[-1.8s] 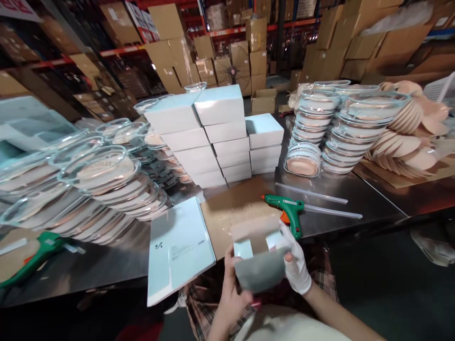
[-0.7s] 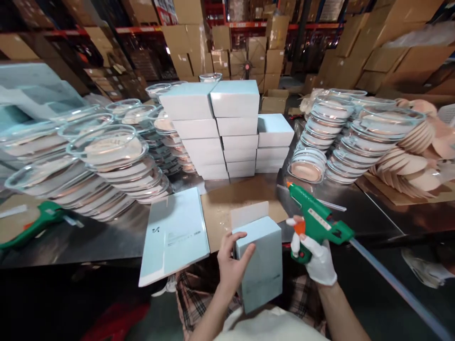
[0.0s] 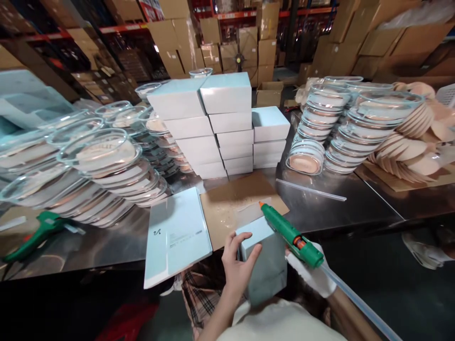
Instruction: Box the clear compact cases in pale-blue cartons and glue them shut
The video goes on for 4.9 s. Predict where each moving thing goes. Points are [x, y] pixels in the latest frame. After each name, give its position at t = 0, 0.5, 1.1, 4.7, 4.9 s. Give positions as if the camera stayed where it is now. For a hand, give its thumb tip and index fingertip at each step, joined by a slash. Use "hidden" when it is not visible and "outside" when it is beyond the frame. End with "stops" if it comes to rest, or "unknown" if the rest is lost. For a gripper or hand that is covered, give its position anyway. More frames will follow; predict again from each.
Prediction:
pale-blue carton: [263, 260] [260, 259] [265, 271] [255, 236] [262, 240]
green hot glue gun: [291, 238] [292, 206] [283, 202] stops
left hand: [256, 243]/[250, 237] [242, 242]/[237, 237] [240, 242]/[228, 231] unknown
right hand: [283, 252]/[286, 251] [290, 210]/[284, 218] [277, 224]/[262, 221] [269, 245]/[268, 213] unknown

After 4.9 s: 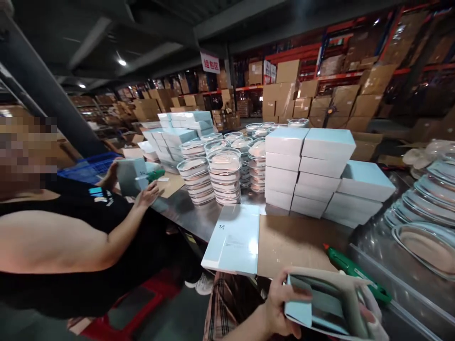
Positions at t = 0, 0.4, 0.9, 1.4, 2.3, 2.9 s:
pale-blue carton: [327, 305] [314, 278] [305, 331] [298, 332] [319, 333] [315, 332]
green hot glue gun: [355, 274] [355, 274] [359, 283] [390, 291] [397, 316] [404, 336]
left hand: [300, 330]/[312, 299] [309, 340]/[306, 288] [298, 312]/[292, 298] [291, 303]/[284, 292] [317, 314]/[310, 299] [305, 308]/[297, 294]

